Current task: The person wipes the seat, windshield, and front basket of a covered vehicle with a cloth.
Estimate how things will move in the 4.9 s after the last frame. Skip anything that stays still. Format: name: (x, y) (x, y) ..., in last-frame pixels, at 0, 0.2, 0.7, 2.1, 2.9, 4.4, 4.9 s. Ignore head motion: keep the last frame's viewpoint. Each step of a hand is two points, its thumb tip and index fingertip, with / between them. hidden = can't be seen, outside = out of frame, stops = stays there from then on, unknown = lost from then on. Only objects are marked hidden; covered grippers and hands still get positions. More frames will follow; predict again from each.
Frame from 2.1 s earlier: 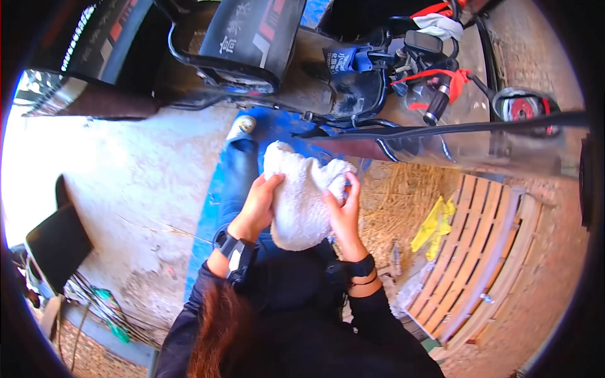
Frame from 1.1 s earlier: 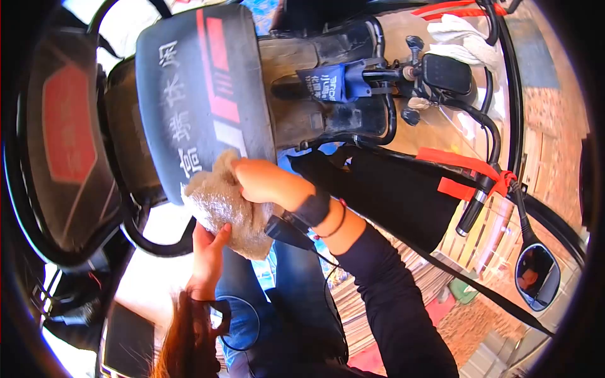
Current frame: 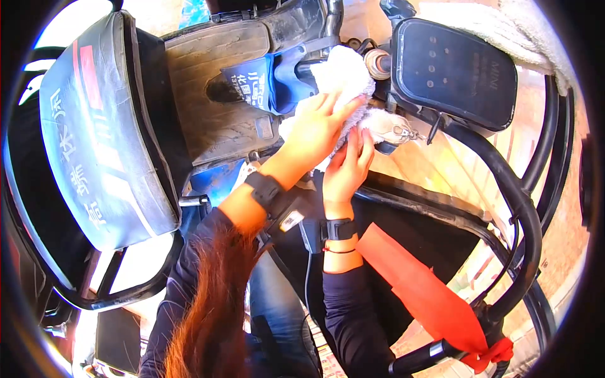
white cleaning cloth: (333, 99) (339, 106) (332, 141) (349, 187) (361, 188) (401, 194) (351, 187)
left hand: (337, 121)/(355, 91) (344, 132)/(360, 106) (315, 152)/(322, 122) (336, 203)/(351, 187) (349, 206)/(368, 185) (399, 219)/(419, 202) (352, 199)/(362, 179)
right hand: (348, 148)/(355, 127) (345, 160)/(347, 143) (352, 168)/(363, 152) (358, 198)/(357, 190) (380, 194)/(380, 186) (430, 208)/(419, 200) (367, 185)/(361, 178)

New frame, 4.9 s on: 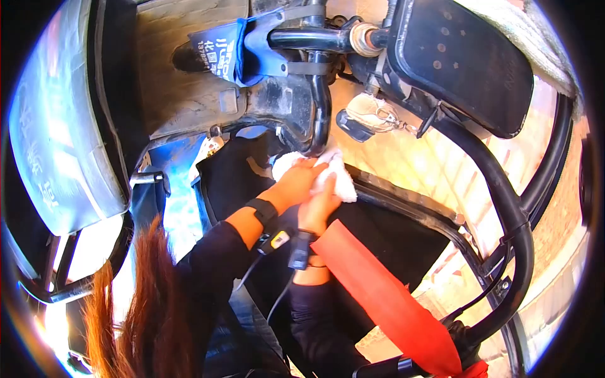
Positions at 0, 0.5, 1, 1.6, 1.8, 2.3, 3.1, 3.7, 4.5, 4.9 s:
white cleaning cloth: (317, 174) (349, 179) (299, 181) (282, 154) (292, 171) (251, 147) (267, 146) (280, 138) (310, 116) (325, 167)
left hand: (316, 186)/(329, 166) (347, 200)/(360, 180) (294, 196)/(301, 188) (285, 163)/(287, 146) (289, 185)/(298, 168) (252, 163)/(260, 140) (282, 158)/(289, 141) (294, 162)/(303, 142) (299, 138)/(313, 111) (299, 182)/(313, 160)
right hand: (335, 173)/(328, 165) (377, 190)/(371, 183) (301, 204)/(306, 193) (310, 153)/(297, 146) (319, 185)/(310, 174) (267, 159)/(252, 151) (284, 172)/(272, 163) (291, 176)/(284, 161) (316, 143)/(327, 133) (333, 185)/(354, 176)

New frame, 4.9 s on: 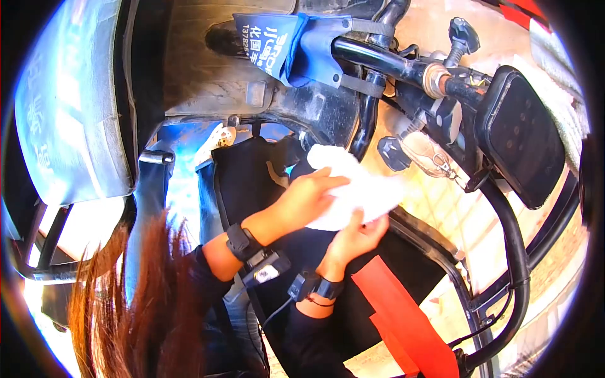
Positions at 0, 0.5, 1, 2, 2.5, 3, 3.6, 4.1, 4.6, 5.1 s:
white cleaning cloth: (357, 189) (373, 142) (380, 136) (353, 188) (218, 195) (39, 168) (55, 93) (54, 80) hidden hidden
left hand: (330, 200)/(349, 181) (359, 167)/(382, 140) (373, 174)/(396, 137) (348, 213)/(366, 179) (200, 224)/(195, 185) (39, 200)/(23, 163) (59, 137)/(49, 94) (50, 129)/(43, 86) unknown
right hand: (361, 208)/(381, 202) (383, 180)/(398, 167) (385, 174)/(413, 156) (374, 205)/(364, 191) (237, 205)/(260, 171) (54, 181)/(62, 125) (66, 141)/(51, 98) (57, 133)/(49, 89) unknown

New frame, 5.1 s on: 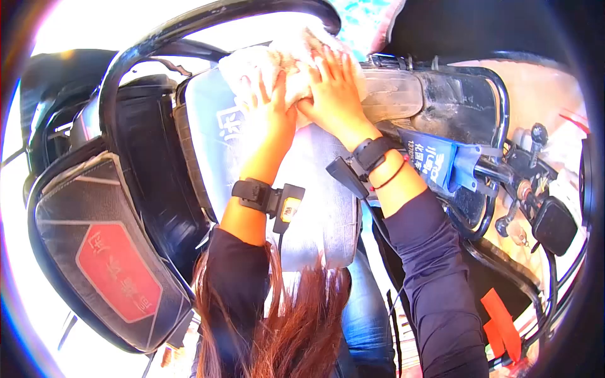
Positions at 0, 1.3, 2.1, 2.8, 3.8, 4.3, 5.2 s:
white cleaning cloth: (288, 71) (236, 325) (273, 322) (228, 313) (335, 313) (332, 295) (340, 299)
left hand: (285, 105)/(281, 74) (237, 344)/(232, 339) (281, 340)/(274, 330) (227, 324)/(219, 320) (318, 306)/(327, 301) (315, 294)/(314, 286) (326, 300)/(333, 293)
right hand: (300, 98)/(304, 62) (263, 347)/(255, 330) (280, 341)/(278, 339) (231, 336)/(220, 331) (345, 324)/(348, 320) (350, 302)/(357, 297) (352, 302)/(351, 291)

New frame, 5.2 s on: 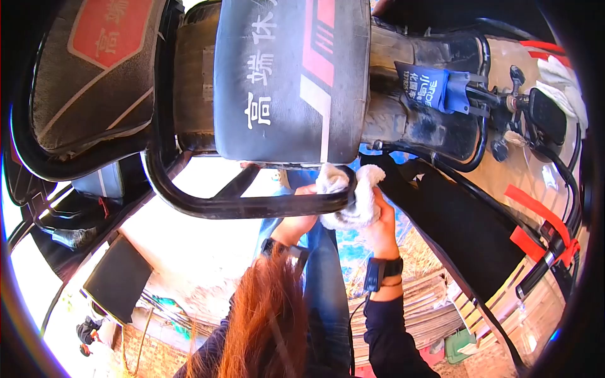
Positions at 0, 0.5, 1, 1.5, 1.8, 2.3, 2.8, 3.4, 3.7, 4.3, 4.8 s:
white cleaning cloth: (348, 197) (345, 204) (321, 306) (310, 369) outside outside outside outside outside outside hidden
left hand: (330, 194)/(338, 186) (327, 205)/(333, 192) (318, 318)/(321, 283) (285, 376)/(286, 354) outside outside unknown
right hand: (362, 202)/(360, 185) (355, 198)/(355, 179) (333, 312)/(337, 289) unknown

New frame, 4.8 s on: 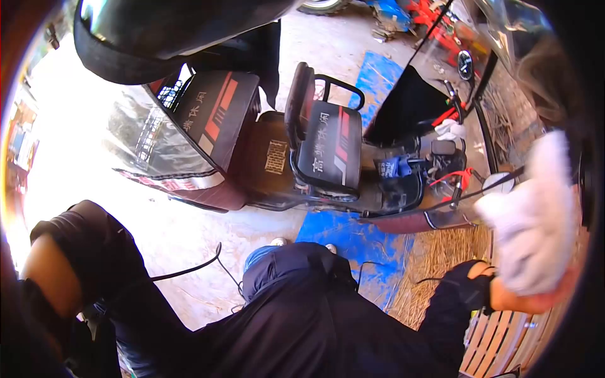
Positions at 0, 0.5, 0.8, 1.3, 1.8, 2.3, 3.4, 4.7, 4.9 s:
white cleaning cloth: (534, 217) hidden hidden (503, 347) (447, 349) (451, 344) (481, 312) (515, 235) (514, 213)

